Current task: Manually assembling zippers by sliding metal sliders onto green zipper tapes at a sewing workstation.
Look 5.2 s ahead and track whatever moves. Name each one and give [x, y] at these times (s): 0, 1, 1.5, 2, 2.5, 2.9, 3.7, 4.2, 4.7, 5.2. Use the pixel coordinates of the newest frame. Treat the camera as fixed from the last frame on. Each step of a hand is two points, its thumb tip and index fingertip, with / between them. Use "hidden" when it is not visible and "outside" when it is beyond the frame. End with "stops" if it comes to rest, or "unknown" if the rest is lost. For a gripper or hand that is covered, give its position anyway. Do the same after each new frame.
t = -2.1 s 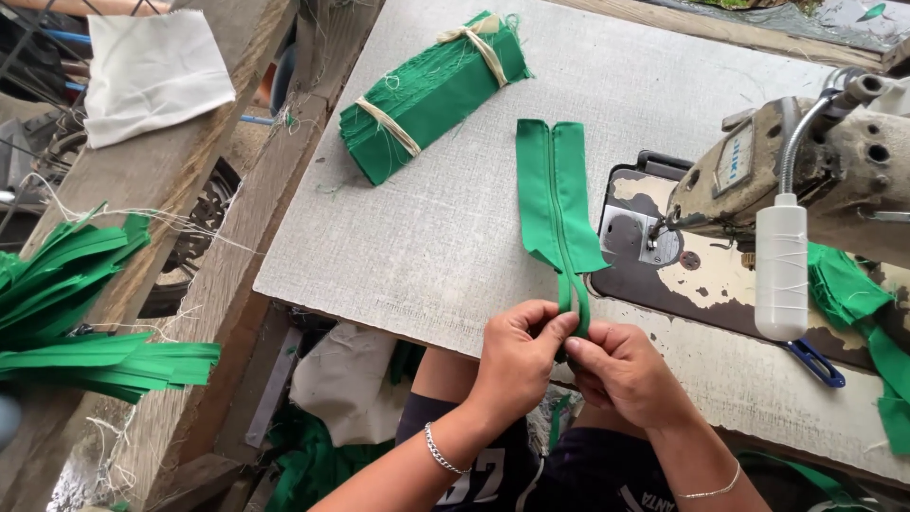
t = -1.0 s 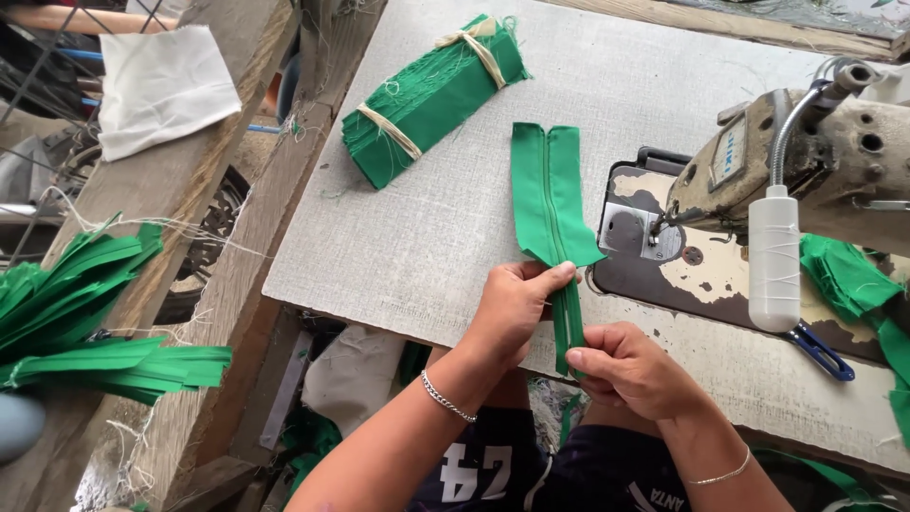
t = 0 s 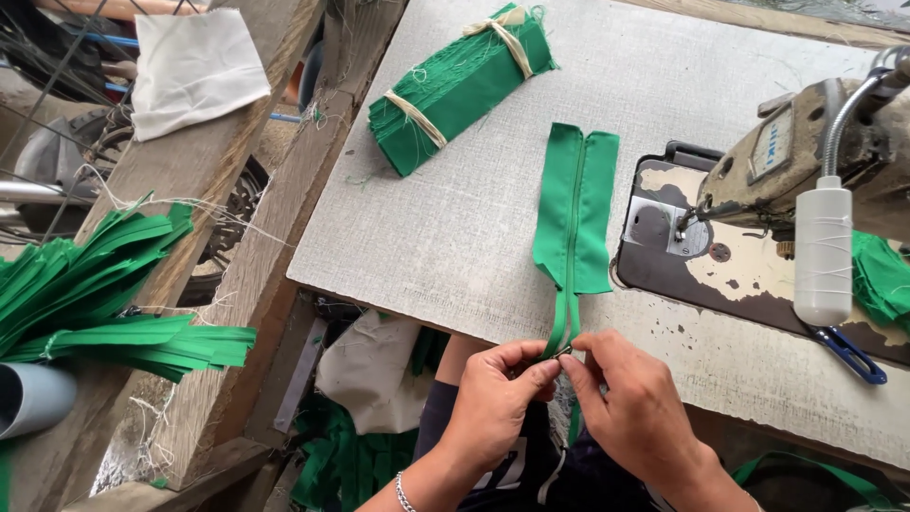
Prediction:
green zipper with fabric panels: [572, 239] [555, 246] [563, 249] [568, 250] [562, 240] [558, 224] [557, 219] [555, 217] [561, 229] [557, 230]
small metal zipper slider: [563, 350] [536, 369] [551, 322] [566, 279] hidden hidden [554, 329] [564, 241] [567, 252] [566, 256]
left hand: [559, 363]/[566, 355] [536, 372]/[541, 356] [539, 377]/[535, 398] [536, 391]/[549, 392] [556, 272]/[570, 252] [549, 244]/[569, 215] [555, 358]/[555, 331] [554, 358]/[554, 338] [574, 302]/[572, 276] [568, 330]/[562, 286]
right hand: [567, 364]/[574, 356] [544, 377]/[545, 365] [576, 321]/[578, 340] [581, 277]/[586, 295] [581, 287]/[580, 287] [568, 336]/[573, 336] [576, 325]/[577, 334] [575, 239]/[587, 247] [583, 262]/[577, 249] [564, 265]/[557, 245]

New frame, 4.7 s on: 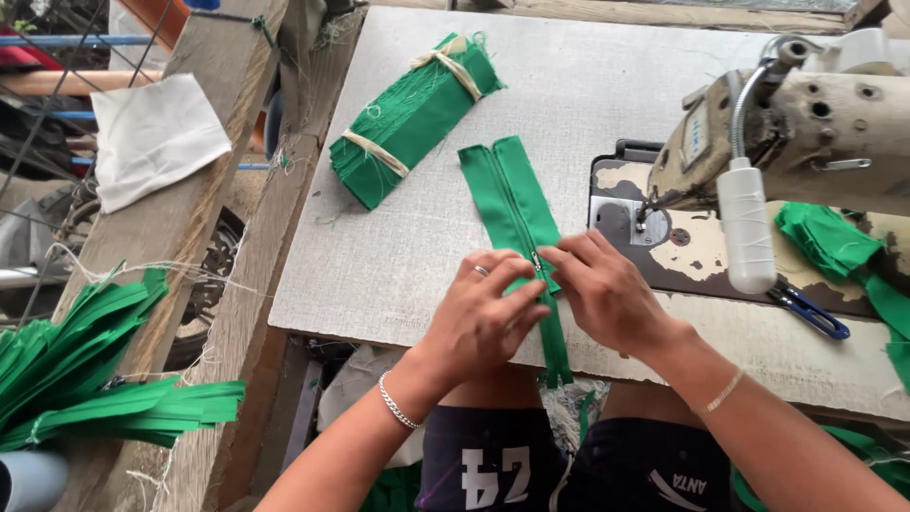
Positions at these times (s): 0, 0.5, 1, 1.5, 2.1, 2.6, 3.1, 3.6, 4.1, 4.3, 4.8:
green zipper with fabric panels: [526, 242] [525, 242] [522, 243] [522, 245] [520, 242] [521, 295] [522, 298] [529, 277] [538, 242] [544, 231] [534, 234]
small metal zipper slider: [536, 262] [537, 266] [538, 269] [538, 273] [522, 246] [516, 294] [519, 296] hidden hidden hidden hidden
left hand: [548, 310]/[542, 285] [548, 337]/[537, 296] [547, 338]/[541, 295] [548, 337]/[536, 297] [542, 328]/[539, 295] [523, 324]/[514, 302] [520, 340]/[521, 317] [526, 285]/[520, 273] [539, 242]/[543, 214] [542, 230]/[549, 199] [560, 344]/[565, 361]
right hand: [552, 270]/[545, 258] [537, 274]/[528, 256] [543, 276]/[539, 263] [545, 269]/[542, 271] [551, 358]/[549, 336] [646, 325]/[638, 302] [566, 348]/[568, 329] [534, 294]/[533, 270] [555, 330]/[570, 329] [569, 341]/[574, 340] [567, 344]/[568, 344]

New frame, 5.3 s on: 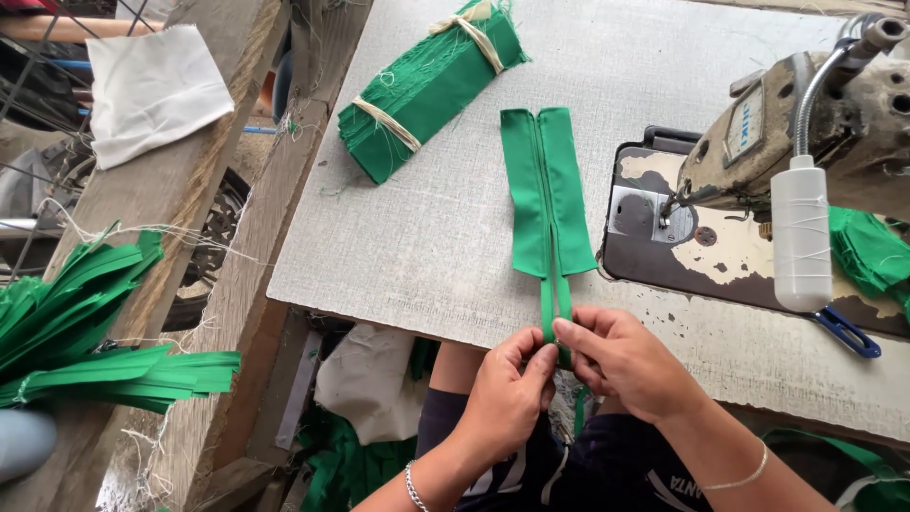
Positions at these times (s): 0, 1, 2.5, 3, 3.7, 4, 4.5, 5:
green zipper with fabric panels: [549, 225] [537, 215] [546, 196] [549, 193] [545, 192] [545, 191] [549, 231] [546, 260]
small metal zipper slider: hidden hidden hidden hidden hidden [542, 288] [558, 351] [569, 384]
left hand: [556, 348]/[557, 368] [531, 331]/[529, 355] [545, 276]/[542, 309] [543, 283]/[537, 314] [542, 287]/[533, 319] [538, 293]/[535, 323] [559, 357]/[540, 387] [565, 396]/[572, 421]
right hand: [556, 327]/[561, 351] [539, 299]/[559, 342] [556, 258]/[555, 288] [555, 256]/[555, 296] [550, 256]/[558, 298] [579, 293]/[564, 282] [571, 357]/[562, 358] [571, 347]/[557, 317]

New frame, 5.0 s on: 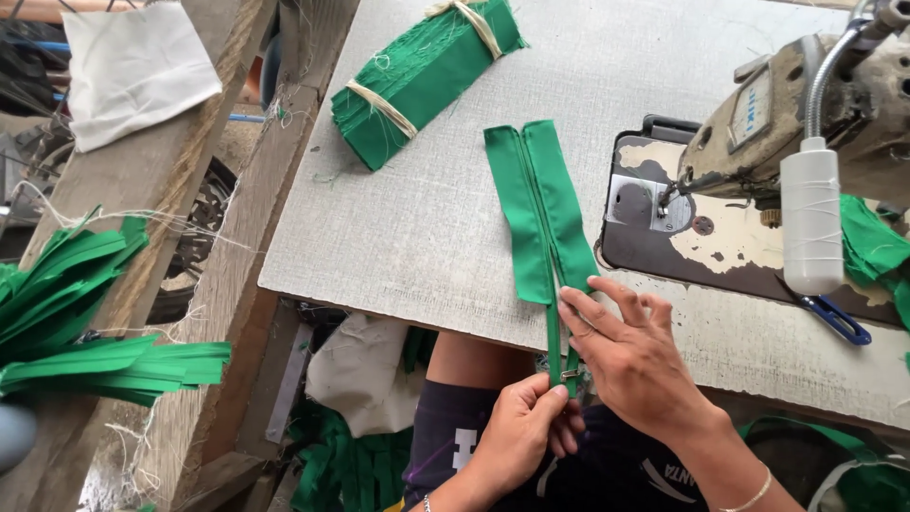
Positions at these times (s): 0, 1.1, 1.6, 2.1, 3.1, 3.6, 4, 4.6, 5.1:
green zipper with fabric panels: [549, 249] [545, 246] [544, 250] [547, 249] [549, 251] [558, 246] [561, 245] [559, 251] [534, 264]
small metal zipper slider: [570, 374] [566, 377] [580, 375] [586, 374] hidden hidden hidden hidden [541, 271]
left hand: [567, 385]/[574, 411] [566, 389]/[576, 402] [572, 388]/[599, 378] [575, 380]/[604, 379] [581, 372]/[569, 379] [590, 376]/[573, 375] [586, 383]/[586, 379] [565, 341]/[558, 355] [539, 293]/[539, 262]
right hand: [574, 336]/[560, 306] [580, 387]/[575, 370] [580, 400]/[563, 388] [592, 402]/[568, 401] [581, 400]/[569, 409] [584, 387]/[583, 412] [588, 391]/[575, 400] [570, 400]/[568, 407] [560, 423]/[566, 450]

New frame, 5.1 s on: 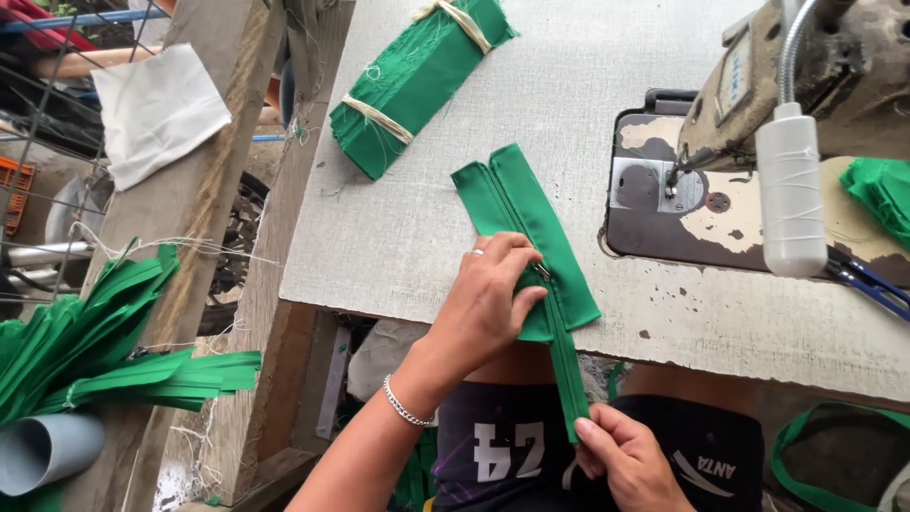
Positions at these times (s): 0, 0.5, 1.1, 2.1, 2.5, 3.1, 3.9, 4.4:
green zipper with fabric panels: [537, 263] [543, 270] [538, 254] [548, 199] [536, 186] [535, 196] [534, 193] [536, 201]
small metal zipper slider: [542, 270] [549, 284] hidden hidden hidden hidden [556, 303] hidden
left hand: [542, 293]/[539, 261] [544, 296]/[536, 287] [552, 324]/[539, 238] [542, 220]/[550, 181] [537, 293]/[543, 305] [549, 301]/[565, 320] [553, 320]/[567, 315] [534, 329]/[515, 336]
right hand: [578, 422]/[586, 449] [581, 425]/[589, 450] [554, 270]/[548, 267] [559, 315]/[559, 311] [574, 300]/[563, 301] [565, 316]/[558, 315] [566, 314]/[564, 303] [530, 311]/[543, 337]

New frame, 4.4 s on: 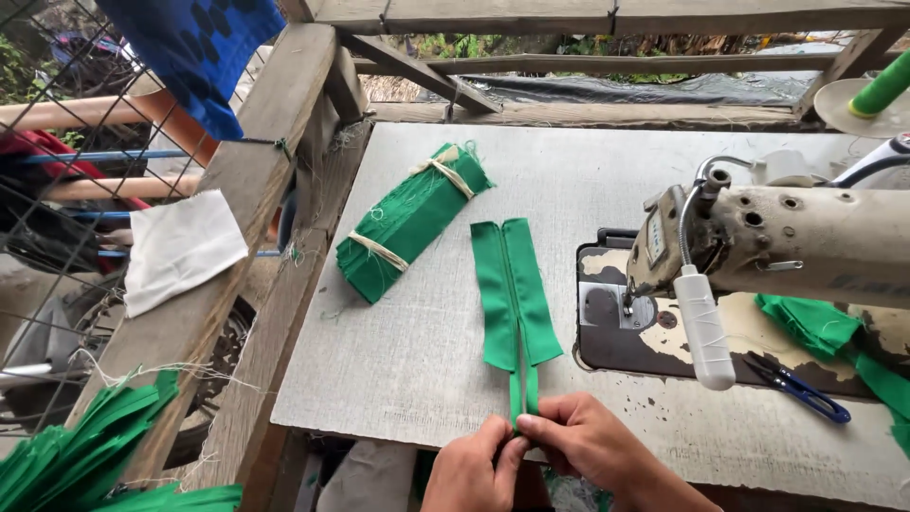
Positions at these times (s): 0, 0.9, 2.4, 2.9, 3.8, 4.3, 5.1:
green zipper with fabric panels: [516, 320] [512, 305] [518, 348] [523, 351] [510, 350] [511, 351] [529, 350]
small metal zipper slider: hidden hidden [528, 475] [531, 478] [511, 479] [522, 480] [576, 475]
left hand: [524, 441]/[506, 450] [516, 409]/[528, 419] [523, 478]/[532, 498] [522, 488]/outside [503, 493]/outside [516, 496]/outside [570, 503]/[585, 499]
right hand: [519, 423]/[533, 450] [527, 400]/[516, 417] [538, 424]/[516, 375] [545, 373]/[521, 345] [520, 340]/[503, 303] [522, 349]/[517, 328] [577, 486]/outside

